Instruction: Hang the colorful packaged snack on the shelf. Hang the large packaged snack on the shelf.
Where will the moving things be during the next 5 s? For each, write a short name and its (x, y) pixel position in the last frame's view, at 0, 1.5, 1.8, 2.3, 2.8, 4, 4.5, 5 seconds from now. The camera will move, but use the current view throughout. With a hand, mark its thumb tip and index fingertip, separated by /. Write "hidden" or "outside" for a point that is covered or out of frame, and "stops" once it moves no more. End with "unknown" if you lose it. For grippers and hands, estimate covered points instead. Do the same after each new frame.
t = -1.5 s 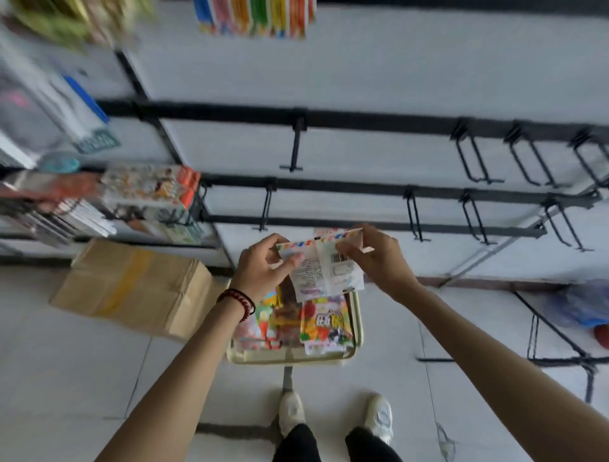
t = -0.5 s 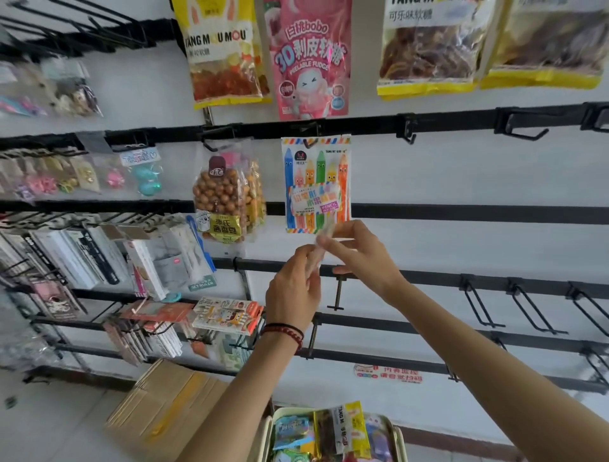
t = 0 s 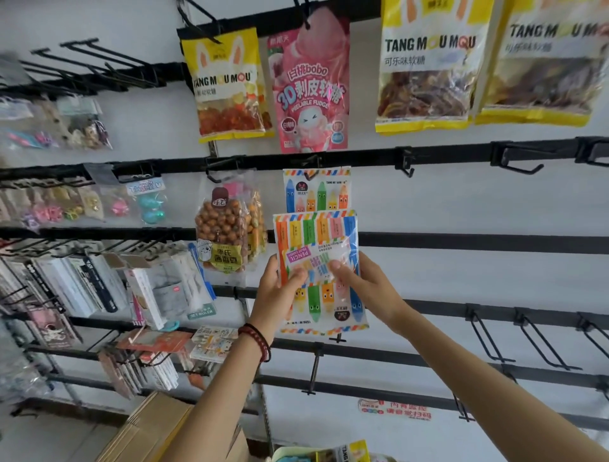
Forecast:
colorful pencil candy pack: (319, 273) (316, 273) (312, 260) (311, 237) (309, 235) (313, 226) stops
left hand: (306, 266)/(303, 254) (315, 266)/(301, 257) (309, 246)/(297, 236) (301, 225)/(285, 211) (307, 223)/(275, 207) (310, 393)/(300, 384) outside outside
right hand: (334, 261)/(329, 256) (329, 252)/(354, 214) (334, 236)/(343, 222) (323, 198)/(325, 169) (321, 207)/(326, 176) (333, 393)/(327, 377) outside outside

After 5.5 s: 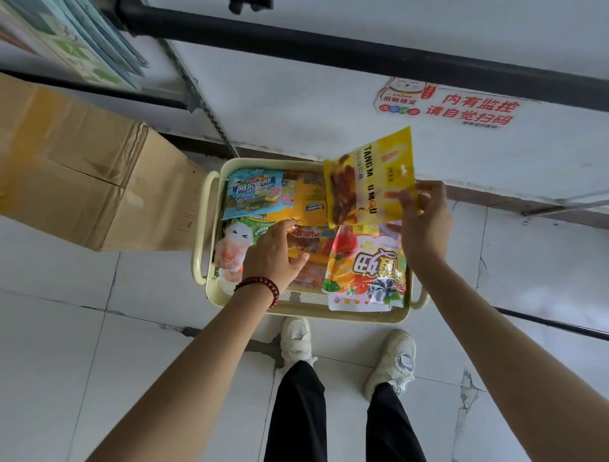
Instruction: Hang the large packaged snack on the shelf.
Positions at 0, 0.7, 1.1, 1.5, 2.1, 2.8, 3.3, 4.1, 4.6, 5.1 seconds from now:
yellow cola gummy bag: (369, 181) (434, 210) (437, 215) (434, 220) (404, 294) hidden hidden hidden hidden hidden
left hand: (306, 248)/(291, 220) (321, 241)/(308, 213) (314, 238)/(307, 232) (312, 263)/(296, 218) (369, 317)/(343, 240) unknown
right hand: (405, 188)/(411, 188) (453, 216)/(449, 210) (460, 222)/(457, 217) (459, 230)/(457, 224) (431, 289)/(426, 283) unknown

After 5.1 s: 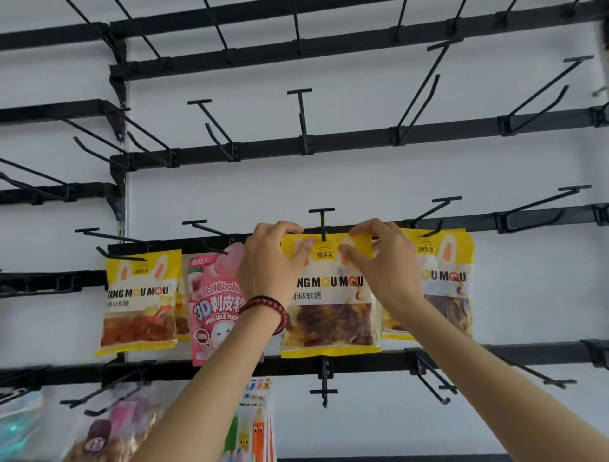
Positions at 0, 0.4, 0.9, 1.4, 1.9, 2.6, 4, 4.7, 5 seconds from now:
left hand: (313, 234)/(303, 228) (300, 285)/(279, 250) outside outside outside outside outside outside outside
right hand: (343, 240)/(353, 229) (349, 292)/(353, 269) outside outside outside outside outside outside outside

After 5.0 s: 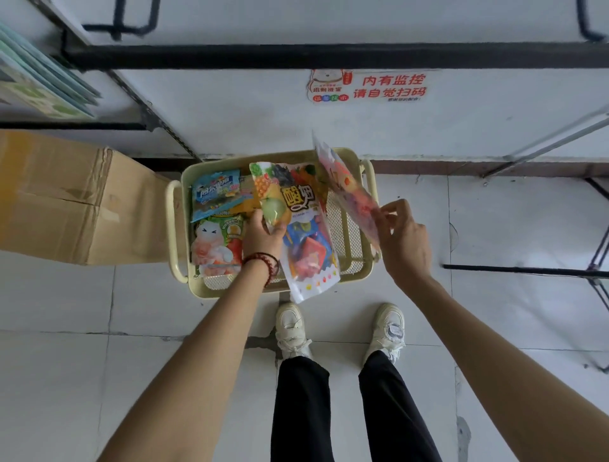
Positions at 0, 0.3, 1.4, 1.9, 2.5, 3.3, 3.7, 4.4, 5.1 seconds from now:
large fruit-print candy pouch: (347, 189) (371, 209) hidden hidden hidden hidden hidden hidden hidden
large fruit-print candy pouch: (297, 229) (288, 248) hidden hidden hidden hidden hidden hidden hidden
left hand: (283, 220)/(268, 215) (268, 247)/(255, 241) unknown
right hand: (374, 207)/(382, 211) (389, 184)/(377, 180) unknown

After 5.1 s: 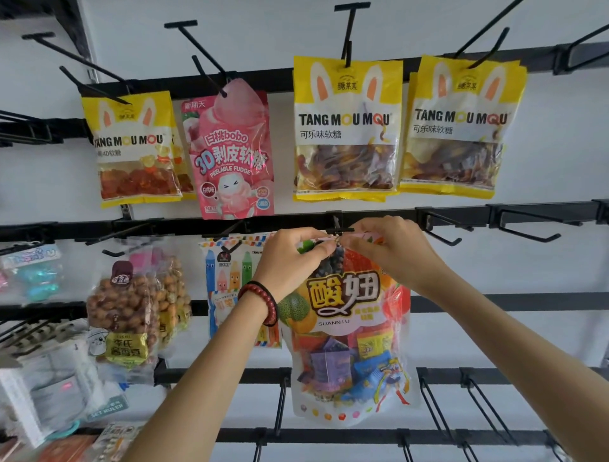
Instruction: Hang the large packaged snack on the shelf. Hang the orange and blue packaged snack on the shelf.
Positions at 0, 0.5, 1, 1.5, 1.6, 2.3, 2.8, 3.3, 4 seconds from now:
large fruit-print candy pouch: (348, 329) (343, 330) (342, 327) (340, 314) (341, 315) (336, 286) stops
left hand: (334, 240)/(334, 240) (335, 239)/(331, 243) (332, 238)/(323, 236) (328, 245)/(319, 229) (327, 252)/(317, 231) (312, 403)/(304, 384) outside outside outside
right hand: (341, 234)/(345, 239) (342, 237)/(340, 240) (339, 240)/(350, 242) (349, 246)/(348, 229) (353, 255)/(354, 233) (338, 399)/(338, 384) outside outside outside

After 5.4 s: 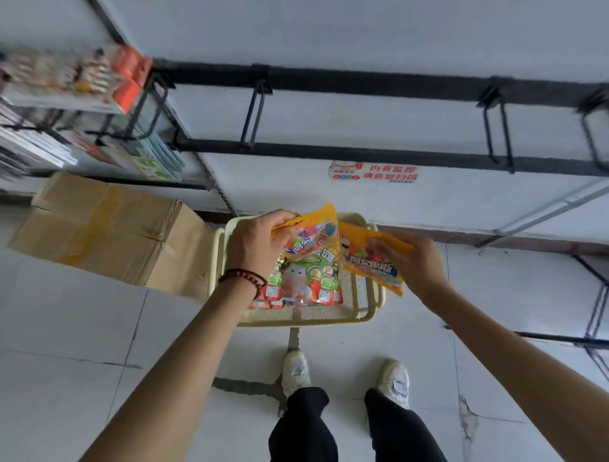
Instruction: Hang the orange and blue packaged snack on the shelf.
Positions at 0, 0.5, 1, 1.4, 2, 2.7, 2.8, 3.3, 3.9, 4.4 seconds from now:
orange and blue candy packet: (309, 234) (341, 133) hidden hidden hidden hidden hidden hidden hidden hidden
orange and blue candy packet: (371, 258) (573, 159) hidden hidden hidden hidden hidden hidden hidden hidden
left hand: (305, 223)/(298, 219) (327, 90)/(321, 65) unknown
right hand: (370, 239)/(373, 245) (546, 118)/(541, 106) unknown

